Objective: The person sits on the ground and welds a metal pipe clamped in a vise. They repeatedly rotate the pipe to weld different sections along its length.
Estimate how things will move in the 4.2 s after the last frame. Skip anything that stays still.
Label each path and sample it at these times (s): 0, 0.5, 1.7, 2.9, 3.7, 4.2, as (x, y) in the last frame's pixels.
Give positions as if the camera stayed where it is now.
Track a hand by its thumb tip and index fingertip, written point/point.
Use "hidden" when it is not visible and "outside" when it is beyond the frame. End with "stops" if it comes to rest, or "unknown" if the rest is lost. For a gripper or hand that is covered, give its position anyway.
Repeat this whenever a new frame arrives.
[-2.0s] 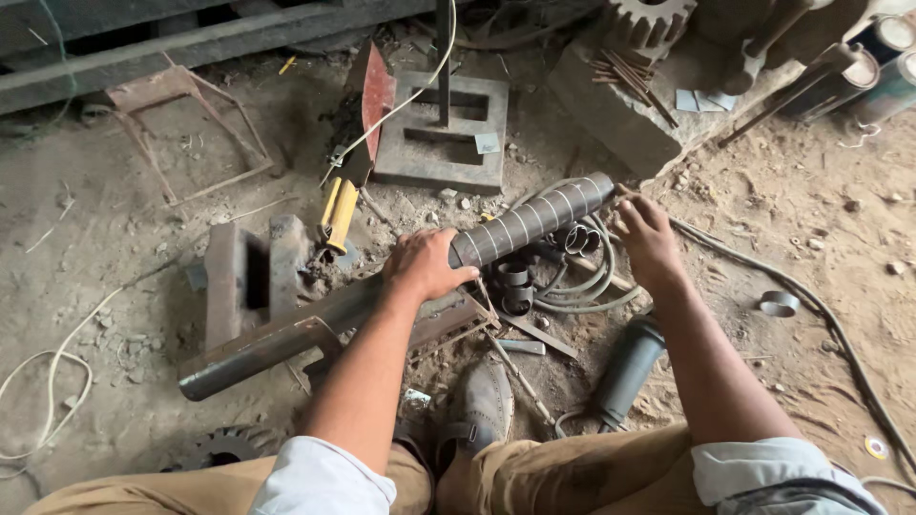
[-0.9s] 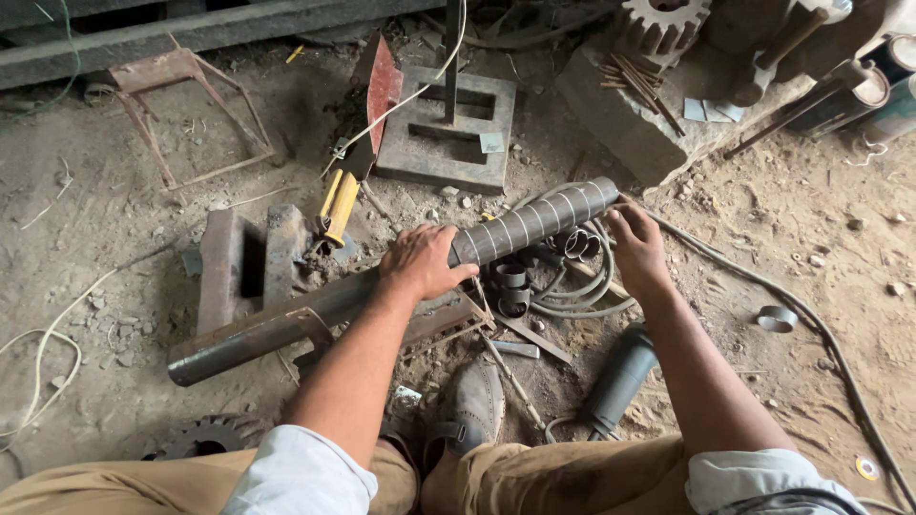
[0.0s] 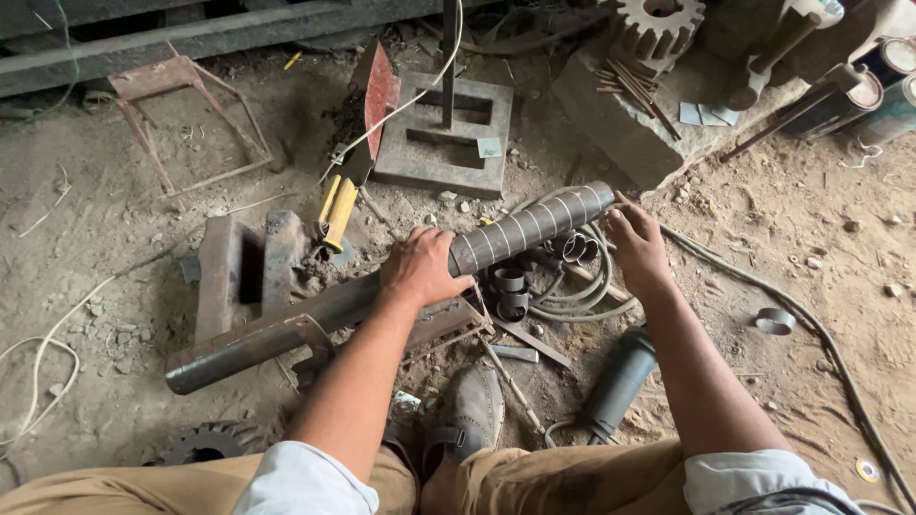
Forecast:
thin marking stick: (620, 197) (621, 198) (622, 201) (592, 169) (591, 175) (591, 178)
left hand: (471, 285)/(445, 238) (473, 281)/(448, 237) (470, 283)/(449, 230) (472, 283)/(447, 244) (472, 283)/(451, 256) (466, 290)/(441, 268)
right hand: (613, 213)/(607, 199) (609, 214)/(598, 209) (621, 209)/(620, 194) (611, 161)/(604, 161) stops

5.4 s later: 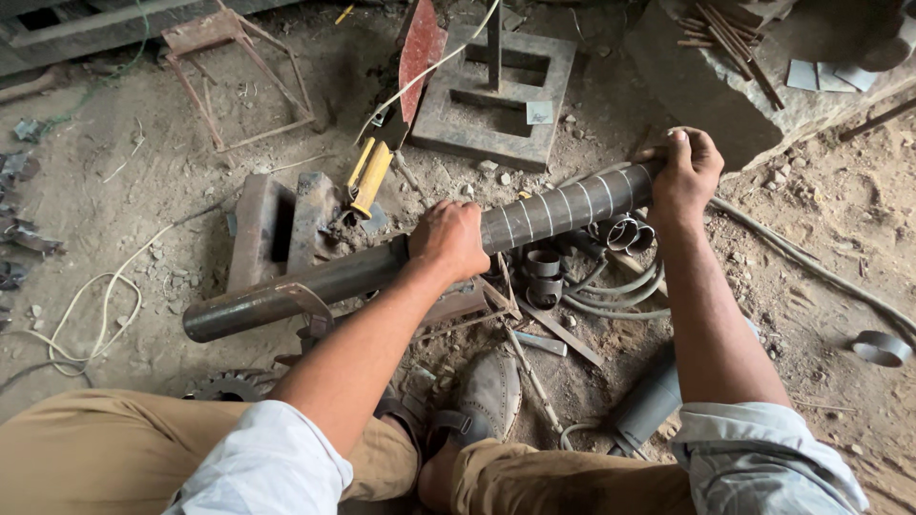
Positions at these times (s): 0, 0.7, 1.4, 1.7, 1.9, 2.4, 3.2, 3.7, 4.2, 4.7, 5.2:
thin marking stick: (653, 152) (649, 157) (649, 157) (649, 157) (648, 157) (648, 157) (661, 149) (693, 217) (658, 313) (657, 311) (670, 296)
left hand: (466, 253)/(467, 228) (464, 252)/(466, 230) (485, 269)/(470, 235) (481, 270)/(470, 237) (481, 269)/(471, 237) (485, 272)/(471, 242) (487, 270)/(473, 234) (489, 258)/(477, 219) (490, 259)/(480, 220) (494, 261)/(484, 222) (500, 253)/(485, 203)
right hand: (678, 131)/(667, 134) (674, 136)/(664, 139) (673, 136)/(665, 140) (676, 134)/(666, 138) (675, 134)/(666, 139) (675, 137)/(667, 140) (686, 135)/(677, 137) (766, 210)/(748, 211) (683, 282)/(668, 276) (675, 278)/(660, 272) (692, 266)/(677, 262)

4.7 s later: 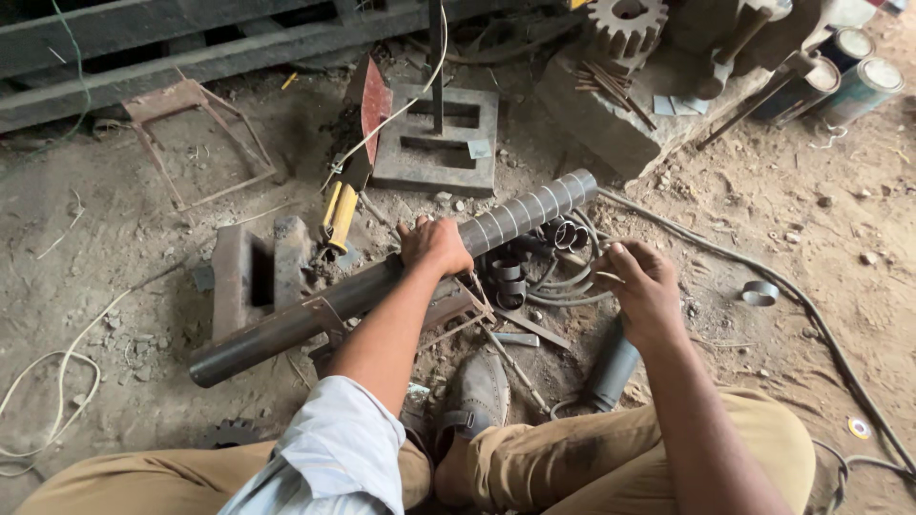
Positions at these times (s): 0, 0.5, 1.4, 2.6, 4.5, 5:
thin marking stick: (610, 276) (615, 266) (625, 261) (635, 260) hidden hidden
left hand: (469, 272)/(452, 242) (472, 265)/(449, 227) (465, 265)/(448, 235) (465, 267)/(448, 219) unknown
right hand: (617, 248)/(604, 248) (625, 239)/(613, 240) (635, 234)/(624, 233) (646, 233)/(635, 231) (592, 298)/(591, 292) (588, 307)/(587, 303)

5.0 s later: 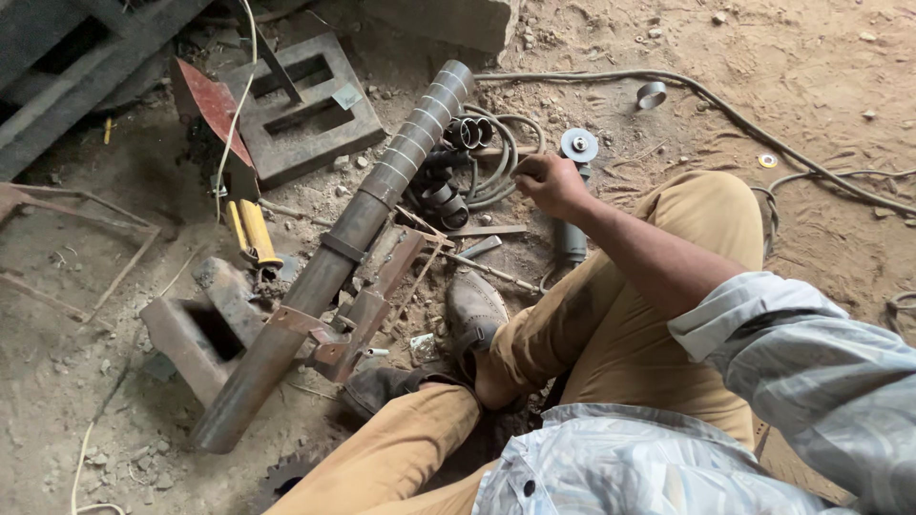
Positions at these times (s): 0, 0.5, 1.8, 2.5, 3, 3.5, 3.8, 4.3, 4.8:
long steel pipe with white ring marks: (339, 255) (339, 255) (356, 254) (357, 252) stops
right hand: (517, 180)/(513, 178) (510, 173)/(503, 166) (361, 175)/(359, 176) (361, 176)/(367, 171) (363, 170)/(371, 170) (369, 167)/(371, 168) stops

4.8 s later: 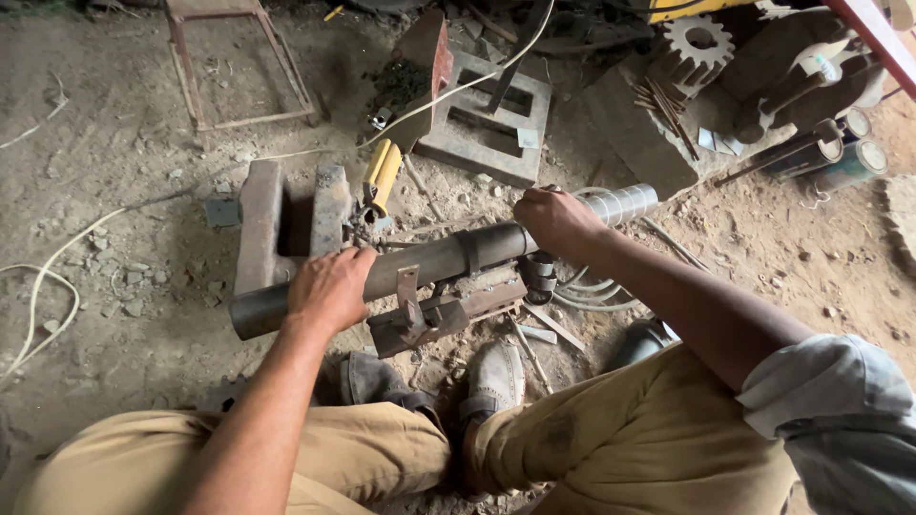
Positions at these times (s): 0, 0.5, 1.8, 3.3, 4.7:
left hand: (355, 299)/(365, 263) (360, 303)/(367, 260) (348, 292)/(371, 245) (355, 305)/(367, 256) (346, 304)/(357, 265)

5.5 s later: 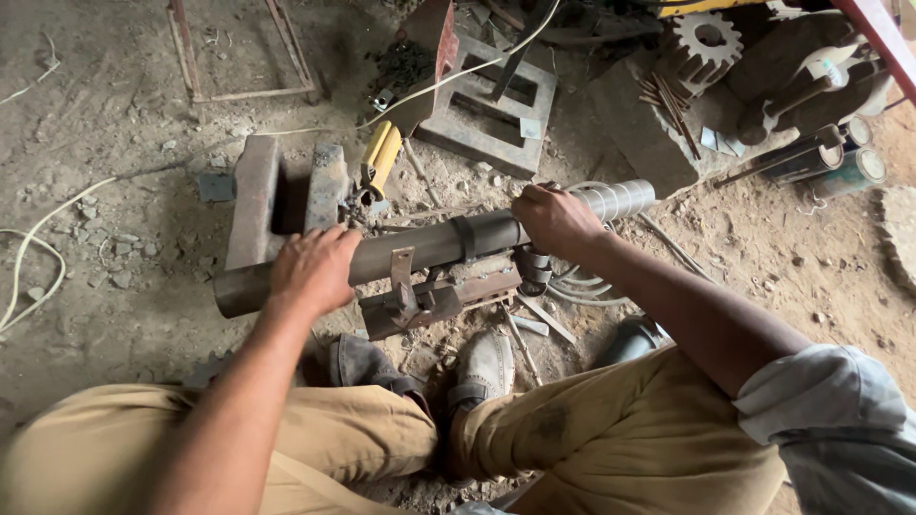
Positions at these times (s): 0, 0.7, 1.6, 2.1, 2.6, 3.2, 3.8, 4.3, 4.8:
long steel pipe with white ring marks: (435, 243) (433, 242) (430, 241) (428, 241) (430, 240) (428, 240) (439, 234) (457, 238) (420, 229)
left hand: (346, 290)/(355, 236) (344, 293)/(353, 238) (337, 286)/(345, 250) (341, 290)/(343, 251) (338, 286)/(344, 247) (340, 287)/(347, 239) (329, 267)/(344, 213) (502, 236)/(510, 176) (501, 241)/(489, 191)
right hand: (528, 221)/(523, 214) (524, 212)/(522, 215) (522, 214)/(521, 215) (525, 219)/(524, 222) (522, 214)/(520, 215) (523, 219)/(521, 220) (595, 266)/(591, 261) (551, 281)/(552, 279) (619, 227)/(606, 226)

